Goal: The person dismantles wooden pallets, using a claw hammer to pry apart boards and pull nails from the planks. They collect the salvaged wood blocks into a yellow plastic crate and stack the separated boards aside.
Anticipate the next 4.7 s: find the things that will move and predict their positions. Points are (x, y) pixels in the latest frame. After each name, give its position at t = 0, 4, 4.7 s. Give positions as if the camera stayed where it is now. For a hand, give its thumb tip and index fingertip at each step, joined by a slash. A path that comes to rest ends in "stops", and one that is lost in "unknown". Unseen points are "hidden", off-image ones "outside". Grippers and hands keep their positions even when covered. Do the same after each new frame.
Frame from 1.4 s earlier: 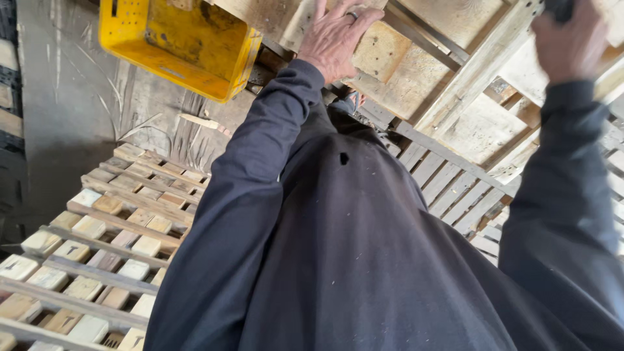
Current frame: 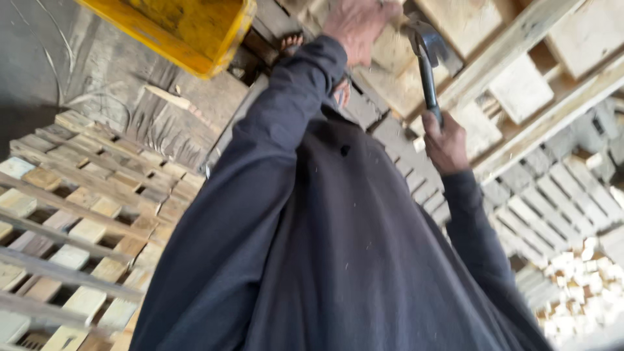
black claw hammer: (426, 73) (533, 147) (533, 147)
right hand: (431, 108)/(429, 118) (392, 132)/(415, 91) (373, 102)/(402, 81)

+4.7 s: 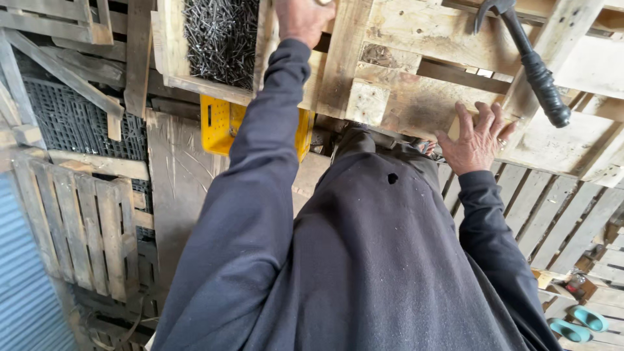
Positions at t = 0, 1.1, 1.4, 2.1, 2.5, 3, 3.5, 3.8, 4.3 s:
pale square wood block: hidden (617, 195) (586, 185) (586, 184) (608, 166) (608, 166) (608, 166) (608, 166) hidden
long weathered wood plank: hidden hidden hidden hidden hidden hidden hidden (535, 35) (470, 129)
right hand: (435, 137)/(457, 107) (518, 194)/(583, 184) (509, 183)/(573, 187) (509, 196)/(541, 188) (552, 202)/(578, 192) outside unknown

